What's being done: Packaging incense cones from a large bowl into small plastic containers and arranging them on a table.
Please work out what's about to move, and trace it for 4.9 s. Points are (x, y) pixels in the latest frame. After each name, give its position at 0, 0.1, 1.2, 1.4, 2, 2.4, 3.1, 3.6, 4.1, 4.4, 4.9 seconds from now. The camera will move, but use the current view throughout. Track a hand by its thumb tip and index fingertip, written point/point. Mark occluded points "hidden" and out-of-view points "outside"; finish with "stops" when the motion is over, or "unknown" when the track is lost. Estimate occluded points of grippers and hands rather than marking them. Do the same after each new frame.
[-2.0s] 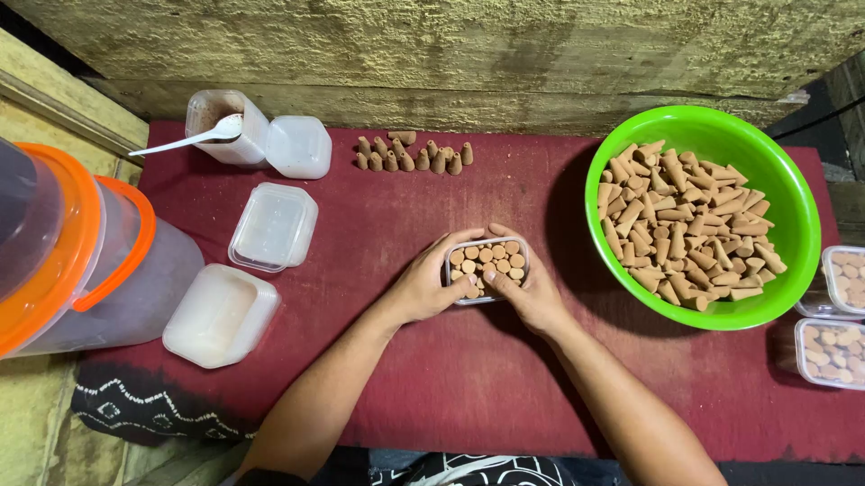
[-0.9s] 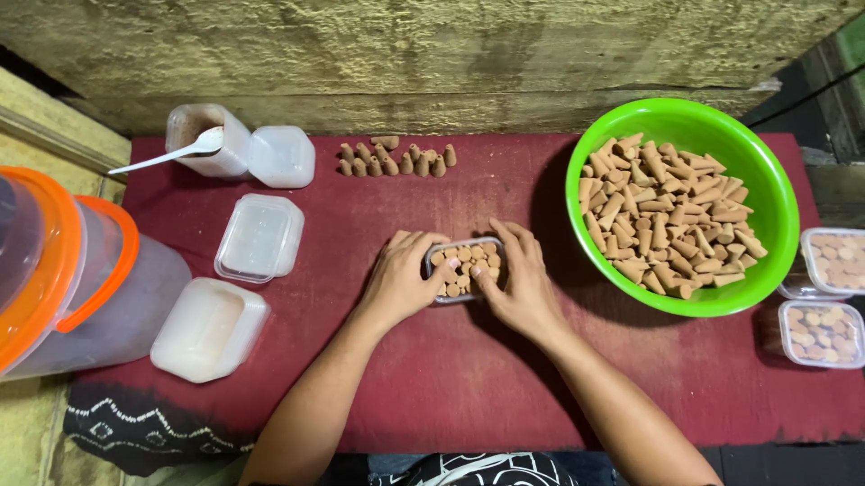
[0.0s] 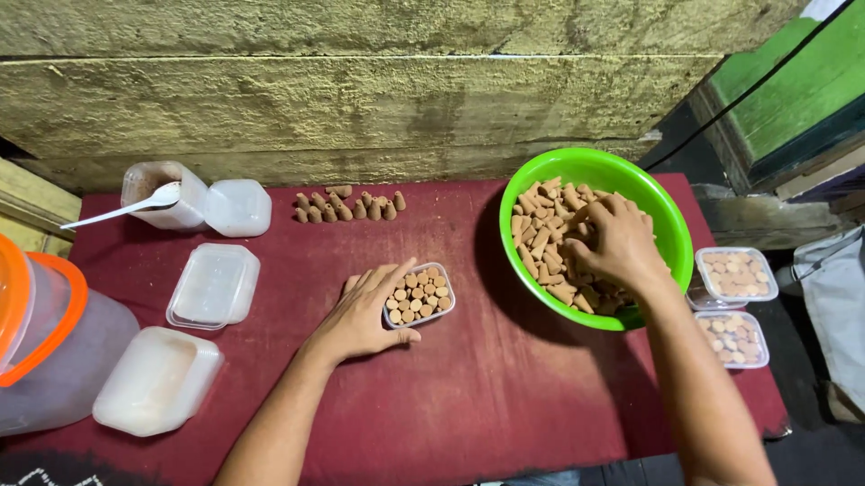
brown incense cone: hidden hidden (496, 258) (423, 290) hidden hidden hidden hidden hidden hidden hidden
left hand: (421, 346)/(413, 259) (420, 347)/(413, 259) (405, 328)/(411, 265) (408, 351)/(413, 282) (396, 340)/(407, 284) (398, 344)/(405, 295) (394, 334)/(413, 262) (416, 318)/(422, 264) (413, 301)/(414, 260) (402, 286)/(407, 265) (392, 277)/(406, 261)
right hand: (568, 243)/(574, 225) (569, 241)/(575, 221) (505, 254)/(502, 237) (432, 302)/(429, 288) (418, 315)/(419, 315) (425, 320)/(422, 313) (422, 300)/(431, 272) (417, 309)/(422, 248) (435, 290)/(428, 250) (446, 277)/(438, 250) (447, 274)/(430, 254)

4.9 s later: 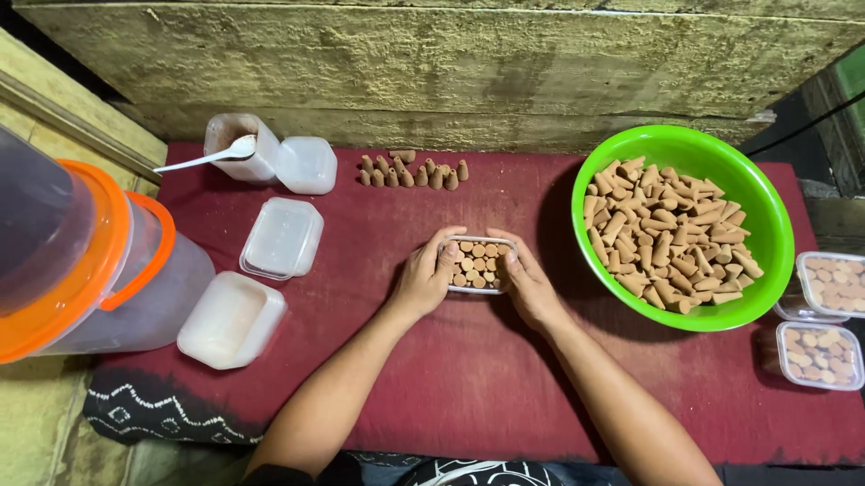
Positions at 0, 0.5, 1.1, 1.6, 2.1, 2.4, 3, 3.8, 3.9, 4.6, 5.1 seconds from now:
left hand: (449, 247)/(464, 232) (462, 254)/(472, 242) (457, 251)/(471, 244) (454, 246)/(469, 245) (425, 247)/(458, 223) (477, 286)/(475, 235) (462, 256)/(464, 232) (473, 299)/(467, 243) (470, 286)/(466, 251) (458, 258)/(464, 220) (460, 265)/(463, 222)
right hand: (506, 250)/(488, 228) (486, 256)/(490, 240) (509, 254)/(489, 239) (499, 262)/(487, 231) (485, 301)/(497, 263) (506, 275)/(504, 253) (505, 263)/(495, 231) (492, 297)/(516, 233) (503, 295)/(515, 221) (503, 265)/(508, 223) (504, 258)/(505, 218)

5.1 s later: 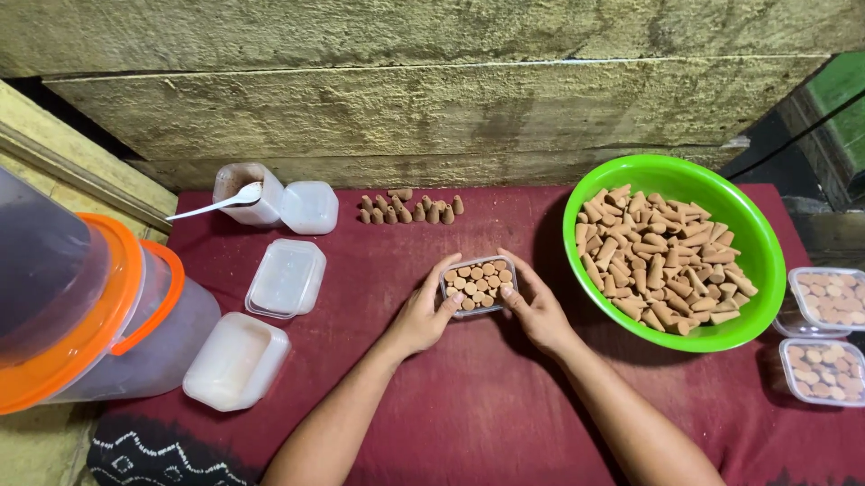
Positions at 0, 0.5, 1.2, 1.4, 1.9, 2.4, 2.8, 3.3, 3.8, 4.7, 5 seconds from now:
small clear plastic container of incense cones: (478, 286) (483, 287) (482, 293) (484, 294) (481, 296) (482, 294) (486, 295) (482, 310) stops
left hand: (459, 297)/(460, 254) (463, 301)/(463, 258) (478, 312)/(461, 256) (479, 311)/(462, 256) (473, 309)/(464, 261) (455, 302)/(465, 259) (458, 299)/(471, 258) (471, 292)/(477, 274) (473, 294)/(472, 272) (468, 298)/(476, 284) (462, 292)/(468, 282)
right hand: (502, 288)/(500, 249) (506, 286)/(504, 249) (503, 286)/(498, 255) (488, 303)/(493, 256) (500, 295)/(497, 254) (499, 294)/(496, 255) (506, 287)/(496, 254) (478, 301)/(483, 280) (492, 290)/(482, 274) (488, 301)/(483, 287) (488, 293)/(477, 279)

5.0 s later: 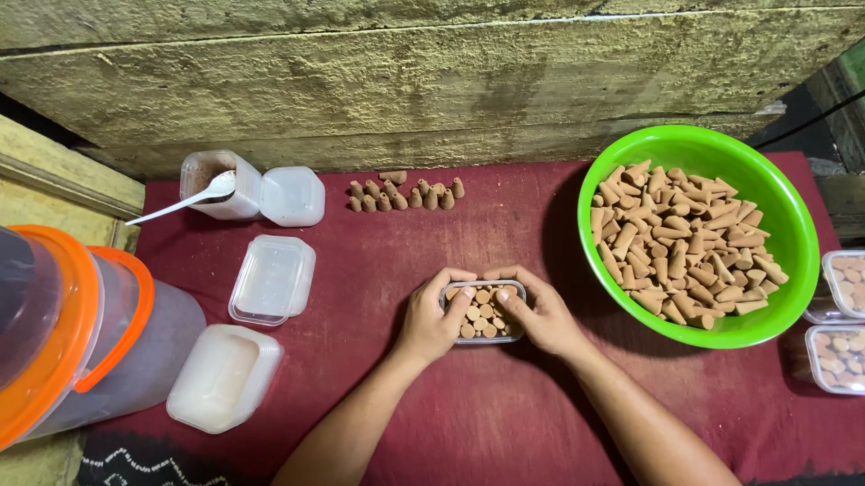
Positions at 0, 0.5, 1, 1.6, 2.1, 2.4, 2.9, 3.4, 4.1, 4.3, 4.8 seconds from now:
small clear plastic container of incense cones: (484, 312) (473, 312) (472, 318) (471, 305) (484, 287) (479, 285) (477, 287) (481, 292) (482, 290) (482, 287) (489, 280)
left hand: (467, 290)/(473, 278) (467, 293)/(469, 286) (461, 296)/(467, 283) (463, 290)/(465, 260) (468, 295)/(465, 252) (463, 284)/(460, 255) (474, 317)/(456, 241) (471, 298)/(467, 267) (465, 284)/(466, 269) (460, 281)/(464, 273) (462, 288)/(465, 279)
right hand: (496, 290)/(482, 274) (479, 326)/(476, 269) (486, 316)/(482, 268) (492, 307)/(491, 269) (508, 282)/(506, 249) (507, 307)/(513, 239) (490, 316)/(498, 272) (495, 296)/(498, 274) (503, 282)/(498, 272) (507, 285)/(500, 267) (518, 277)/(501, 257)

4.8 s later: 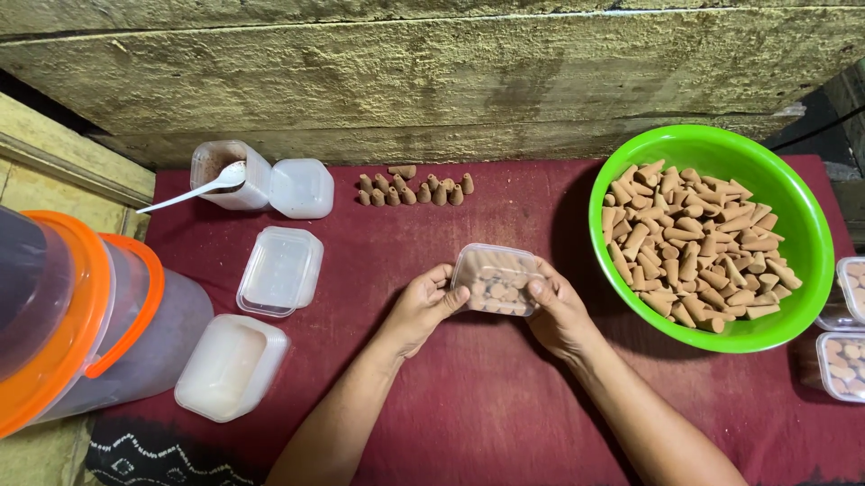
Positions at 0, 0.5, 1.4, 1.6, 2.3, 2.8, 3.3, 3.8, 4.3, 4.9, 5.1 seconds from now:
small clear plastic container of incense cones: (497, 279) (498, 278) (500, 280) (493, 280) (483, 283) (480, 278) (490, 278) (488, 283) (477, 286) stops
left hand: (470, 286)/(473, 277) (479, 312)/(472, 271) (445, 311)/(480, 278) (442, 300)/(476, 275) (473, 333)/(480, 278) (463, 310)/(475, 289) (470, 308)/(478, 277) (479, 309)/(460, 238) (486, 308)/(449, 233) (461, 283)/(455, 252) (460, 286)/(458, 255)
right hand: (527, 277)/(510, 257) (529, 294)/(508, 254) (518, 307)/(525, 280) (511, 307)/(520, 288) (491, 313)/(494, 272) (495, 311)/(474, 295) (515, 310)/(526, 263) (504, 309)/(515, 241) (501, 304)/(502, 250) (528, 315)/(513, 290) (582, 331)/(569, 316)

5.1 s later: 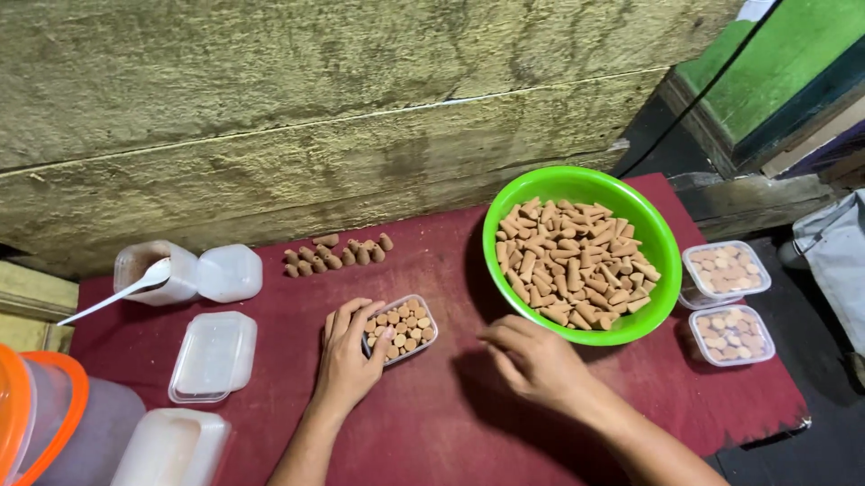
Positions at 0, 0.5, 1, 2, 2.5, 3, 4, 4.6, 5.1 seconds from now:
small clear plastic container of incense cones: (399, 331) (402, 331) (408, 329) (402, 328) (405, 329) (404, 329) (406, 317) stops
brown incense cone: hidden hidden hidden (409, 343) (413, 321) hidden hidden hidden hidden
left hand: (387, 332)/(381, 304) (409, 361)/(402, 304) (405, 361)/(408, 321) (405, 359)/(412, 339) (405, 360)/(411, 340) (416, 358)/(411, 343) (415, 342)/(411, 308) (410, 343)/(415, 318) (393, 340)/(411, 332)
right hand: (489, 348)/(477, 338) (557, 244)/(541, 227) (548, 236)/(545, 228) (422, 351)/(421, 347) (426, 351)/(433, 335) (419, 333)/(431, 324) (416, 333)/(414, 303) (418, 339)/(417, 315) (422, 340)/(423, 303)

